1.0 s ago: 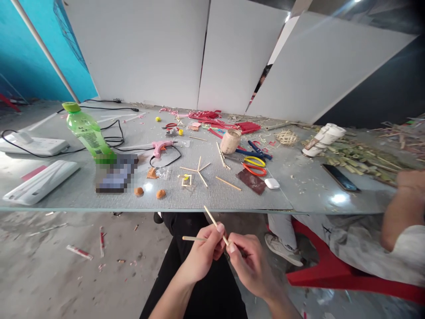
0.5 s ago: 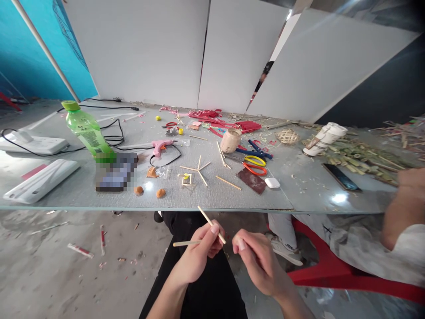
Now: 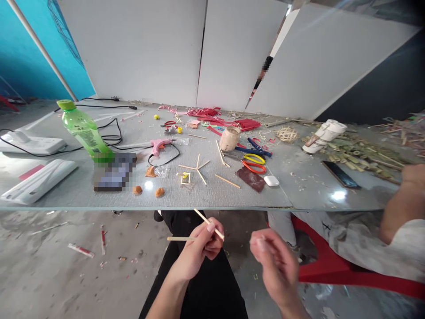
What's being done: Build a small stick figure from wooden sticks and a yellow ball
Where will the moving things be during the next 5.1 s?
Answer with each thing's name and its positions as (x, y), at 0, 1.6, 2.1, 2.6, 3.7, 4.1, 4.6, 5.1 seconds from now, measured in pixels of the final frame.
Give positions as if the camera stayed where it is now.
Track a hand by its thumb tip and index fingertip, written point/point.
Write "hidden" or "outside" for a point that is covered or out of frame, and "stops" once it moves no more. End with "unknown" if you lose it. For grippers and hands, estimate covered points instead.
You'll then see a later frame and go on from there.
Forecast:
short wooden stick: (209, 224) (208, 230) (233, 222) (229, 245) (272, 182) (277, 186) (275, 199) (272, 222)
short wooden stick: (182, 238) (183, 253) (222, 243) (246, 254) hidden hidden hidden hidden
long wooden stick: (197, 136) (197, 136) (197, 136) (197, 136) hidden hidden (227, 170) (227, 191)
left hand: (213, 222)/(219, 238) (216, 230)/(222, 245) (239, 228)/(228, 247) (251, 264)/(236, 270) (212, 132)/(210, 136) (205, 136)/(202, 134) (247, 150)/(237, 159) (240, 187)/(236, 194)
right hand: (257, 238)/(252, 245) (252, 242)/(245, 254) unknown

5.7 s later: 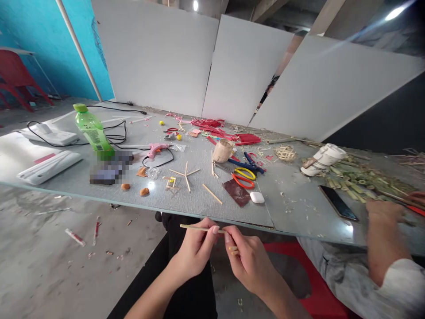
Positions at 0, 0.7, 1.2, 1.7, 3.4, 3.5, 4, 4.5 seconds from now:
short wooden stick: (234, 249) (243, 264) (254, 257) (246, 255) (253, 291) (260, 265) (212, 166) (204, 157)
short wooden stick: (236, 253) (244, 270) (255, 262) (246, 260) hidden hidden hidden hidden
long wooden stick: (203, 229) (203, 236) (205, 239) (204, 234) (207, 214) (207, 214) (203, 214) (198, 217)
left hand: (215, 227)/(214, 244) (212, 233)/(214, 255) (218, 240)/(219, 253) (217, 234)/(216, 254) (217, 211)/(214, 234) (218, 211)/(215, 233) (213, 210)/(206, 233) (208, 212)/(205, 235)
right hand: (227, 238)/(221, 242) (226, 250)/(224, 267) (233, 244)/(232, 267) (229, 241)/(226, 254) (242, 283)/(240, 288) (246, 258)/(241, 255) (215, 169)/(214, 172) (201, 161)/(205, 157)

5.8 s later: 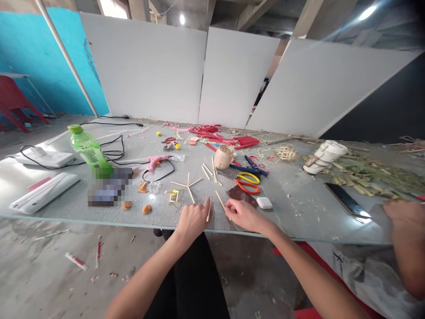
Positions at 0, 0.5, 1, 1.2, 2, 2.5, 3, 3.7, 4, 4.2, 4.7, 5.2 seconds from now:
long wooden stick: (222, 203) (220, 204) (244, 211) (233, 212) (221, 202) stops
long wooden stick: (209, 213) (223, 212) (215, 212) (211, 210) (210, 199) (209, 200) (206, 206) stops
left hand: (209, 208)/(209, 199) (219, 216)/(216, 213) (215, 211)/(213, 213) (209, 207)/(210, 209) (209, 207)/(213, 207) (209, 206)/(211, 206) (198, 202)/(209, 199) (193, 208)/(211, 206) (194, 208)/(210, 207) (195, 207)/(210, 207) (195, 207)/(209, 207) (199, 205)/(210, 207)
right hand: (226, 210)/(227, 213) (225, 211)/(227, 212) (234, 207)/(232, 207) (229, 216)/(222, 206) (222, 207)/(219, 203) (223, 205)/(221, 203) (235, 196)/(229, 197) (222, 207)/(221, 202) stops

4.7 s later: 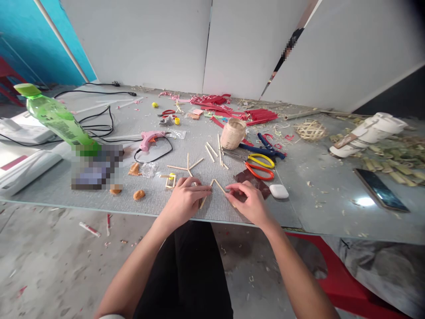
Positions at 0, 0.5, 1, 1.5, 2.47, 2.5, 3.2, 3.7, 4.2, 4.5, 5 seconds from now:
short wooden stick: (210, 153) (210, 153) (210, 153) (210, 153) hidden hidden hidden (232, 189) (230, 189) (231, 188) (237, 197)
long wooden stick: (224, 191) (224, 192) (224, 191) (224, 191) (225, 191) (226, 191) (243, 182) (242, 192) (243, 196) (242, 198) (242, 202)
long wooden stick: (207, 194) (207, 194) (207, 194) (207, 193) (211, 187) (212, 187) (215, 191) (215, 191) (215, 191) (215, 191) (213, 187)
left hand: (195, 194)/(212, 194) (200, 193)/(214, 195) (201, 192)/(214, 195) (201, 192)/(213, 195) (206, 195)/(213, 195) (207, 195)/(213, 195) unknown
right hand: (227, 194)/(226, 189) (227, 194)/(226, 189) (228, 194)/(226, 189) (228, 194)/(226, 189) (231, 196)/(226, 188) (232, 196)/(226, 188) (242, 182)/(243, 172) (242, 198)/(242, 187) (252, 201)/(237, 194) (247, 205)/(233, 196) (252, 198)/(241, 191)

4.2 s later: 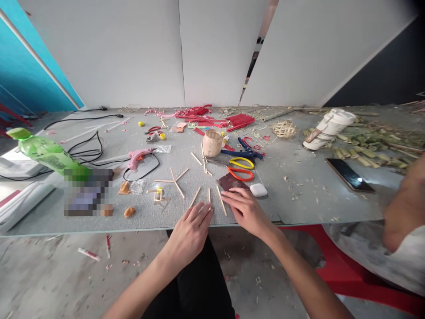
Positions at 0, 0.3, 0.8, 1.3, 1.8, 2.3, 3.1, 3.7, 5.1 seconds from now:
short wooden stick: (197, 159) (197, 159) (197, 159) (189, 158) (204, 189) (204, 198) (204, 198) (208, 197) (188, 148)
long wooden stick: (195, 198) (195, 198) (195, 195) (195, 193) (195, 194) hidden hidden hidden (206, 201)
left hand: (206, 224)/(215, 212) (209, 225)/(219, 208) (195, 185)/(191, 189) (193, 200)/(189, 201) (195, 201)/(191, 203) (199, 205)/(204, 194) (202, 208)/(210, 197) (205, 209)/(212, 197) (206, 208)/(211, 197)
right hand: (233, 203)/(219, 199) (229, 207)/(216, 201) (232, 201)/(223, 195) (189, 165)/(192, 158) (208, 196)/(212, 198) (217, 191)/(211, 187) (216, 203)/(204, 196) (224, 205)/(212, 201) (225, 205)/(212, 199)

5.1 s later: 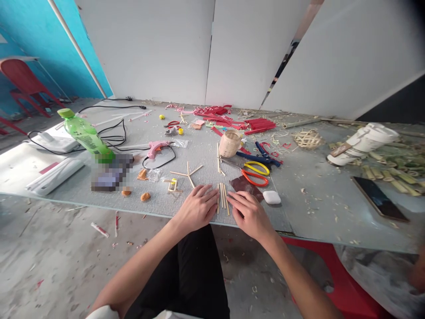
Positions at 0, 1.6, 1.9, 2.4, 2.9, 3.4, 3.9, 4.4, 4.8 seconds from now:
short wooden stick: (224, 196) hidden hidden (209, 155) (198, 151) (201, 147) stops
long wooden stick: (218, 198) (219, 198) (219, 198) (219, 198) (219, 198) (219, 198) (214, 193) (208, 190) (202, 197)
left hand: (217, 205)/(223, 195) (211, 207)/(215, 196) (211, 208)/(214, 195) (213, 209)/(216, 196) (212, 206)/(215, 197) (212, 204)/(216, 200) (216, 206)/(218, 198) (202, 199)/(204, 200) (194, 205)/(198, 205)
right hand: (236, 205)/(224, 198) (221, 190)/(225, 186) (218, 189)/(224, 188) (204, 158)/(210, 160) (192, 145)/(196, 139) (228, 190)/(237, 198) (218, 184)/(221, 186) (221, 190)/(224, 191) (214, 191)/(219, 194)

